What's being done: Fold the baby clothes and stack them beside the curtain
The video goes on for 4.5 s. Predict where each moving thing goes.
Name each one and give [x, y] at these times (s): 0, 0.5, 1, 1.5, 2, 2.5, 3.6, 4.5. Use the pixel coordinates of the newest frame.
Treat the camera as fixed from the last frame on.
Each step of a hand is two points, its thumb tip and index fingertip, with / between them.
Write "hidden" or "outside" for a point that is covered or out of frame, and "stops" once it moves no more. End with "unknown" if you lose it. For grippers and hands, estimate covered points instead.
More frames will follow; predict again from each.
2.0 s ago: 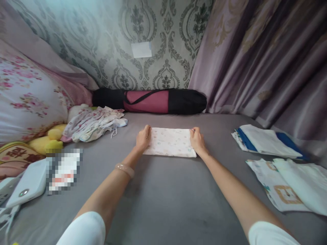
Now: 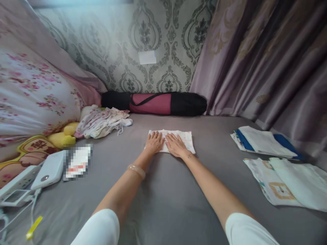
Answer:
left hand: [163, 139]/[161, 134] [163, 139]/[161, 133] [155, 144]/[154, 138] [152, 146]/[151, 139] [148, 144]/[149, 139] [147, 144]/[149, 139] [149, 145]/[146, 147] [152, 147]/[146, 151]
right hand: [166, 142]/[165, 136] [178, 141]/[181, 134] [179, 141]/[182, 134] [168, 137]/[170, 129] [165, 139]/[168, 132] [156, 139]/[159, 133] [202, 140]/[198, 143] [191, 145]/[193, 145]

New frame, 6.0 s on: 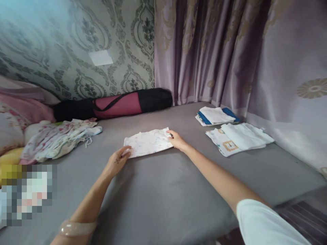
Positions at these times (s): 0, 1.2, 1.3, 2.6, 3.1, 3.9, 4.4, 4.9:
white baby garment with pale print: [148, 142] [153, 150] [154, 150] [156, 149] [152, 148] [142, 154] [139, 153] [138, 153]
left hand: [131, 152]/[131, 149] [147, 149]/[144, 142] [146, 149]/[144, 142] [156, 148]/[153, 141] [156, 148]/[154, 140] [133, 156]/[135, 155] [122, 152]/[130, 161] [128, 160]/[125, 154]
right hand: [169, 138]/[166, 133] [159, 151]/[158, 141] [163, 149]/[162, 141] [171, 141]/[171, 141] [161, 139]/[161, 135] [135, 148]/[136, 144] [130, 148]/[131, 144] [136, 151]/[137, 141]

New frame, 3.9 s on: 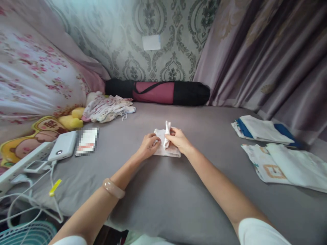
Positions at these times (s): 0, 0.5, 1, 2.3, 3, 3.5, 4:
white baby garment with pale print: [168, 143] [165, 141] [164, 141] [164, 142] [164, 142] [173, 126] [176, 141]
left hand: [159, 142]/[160, 141] [152, 135]/[155, 145] [154, 144]/[152, 137] [154, 139]/[152, 145] [158, 140]/[155, 145] [171, 134]/[174, 131] [182, 151]/[186, 150]
right hand: [164, 136]/[165, 132] [158, 134]/[158, 130] [162, 138]/[164, 130] [165, 133]/[160, 131] [167, 138]/[161, 136] [183, 126]/[171, 129] [188, 137]/[184, 140]

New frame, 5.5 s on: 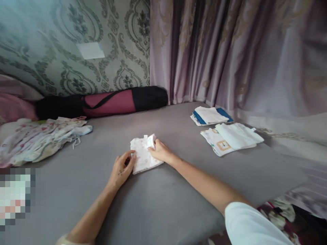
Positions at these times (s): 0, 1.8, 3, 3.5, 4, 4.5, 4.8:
white baby garment with pale print: [145, 154] [211, 114] hidden hidden hidden hidden hidden
left hand: [136, 156]/[136, 153] [136, 156]/[134, 154] [135, 157]/[134, 152] [135, 157]/[134, 152] [135, 157]/[133, 153] [90, 155]/[96, 153] [53, 154]/[58, 151]
right hand: [149, 149]/[153, 145] [219, 109]/[218, 105] unknown

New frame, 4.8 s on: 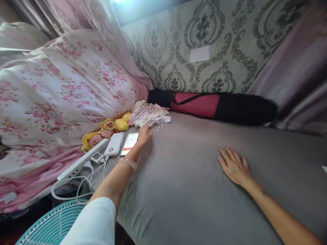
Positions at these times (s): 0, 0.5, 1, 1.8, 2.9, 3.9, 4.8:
pink heart-print baby shirt: [145, 112] [145, 112] [145, 112] [146, 107] [193, 127] [218, 154] [210, 155]
left hand: [151, 130]/[152, 129] [146, 127]/[147, 124] [133, 123]/[133, 121] [142, 106]/[142, 103] [201, 125]/[204, 112] [214, 158]/[209, 141] [201, 140]/[205, 141]
right hand: [220, 158]/[220, 151] [221, 158]/[221, 151] [220, 159]/[220, 151] [222, 158]/[221, 151] [204, 145]/[210, 133] [246, 157]/[240, 156] [254, 172]/[243, 160]

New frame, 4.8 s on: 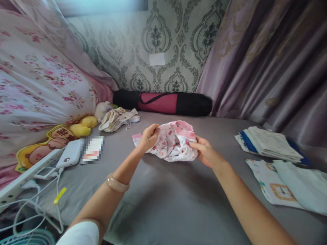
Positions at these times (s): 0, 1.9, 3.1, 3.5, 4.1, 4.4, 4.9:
pink heart-print baby shirt: [171, 142] [183, 115] [191, 112] [191, 152] [175, 169] [174, 166] [172, 159]
left hand: [159, 130]/[162, 130] [161, 90]/[160, 93] [146, 77]/[149, 75] [125, 73]/[131, 66] [157, 130]/[158, 131] [157, 129]/[158, 130] [159, 126]/[159, 126]
right hand: [188, 143]/[185, 138] [221, 86]/[217, 88] [252, 76]/[251, 76] [297, 83]/[285, 94] [198, 133]/[199, 136] [194, 133]/[195, 135] [192, 132]/[194, 133]

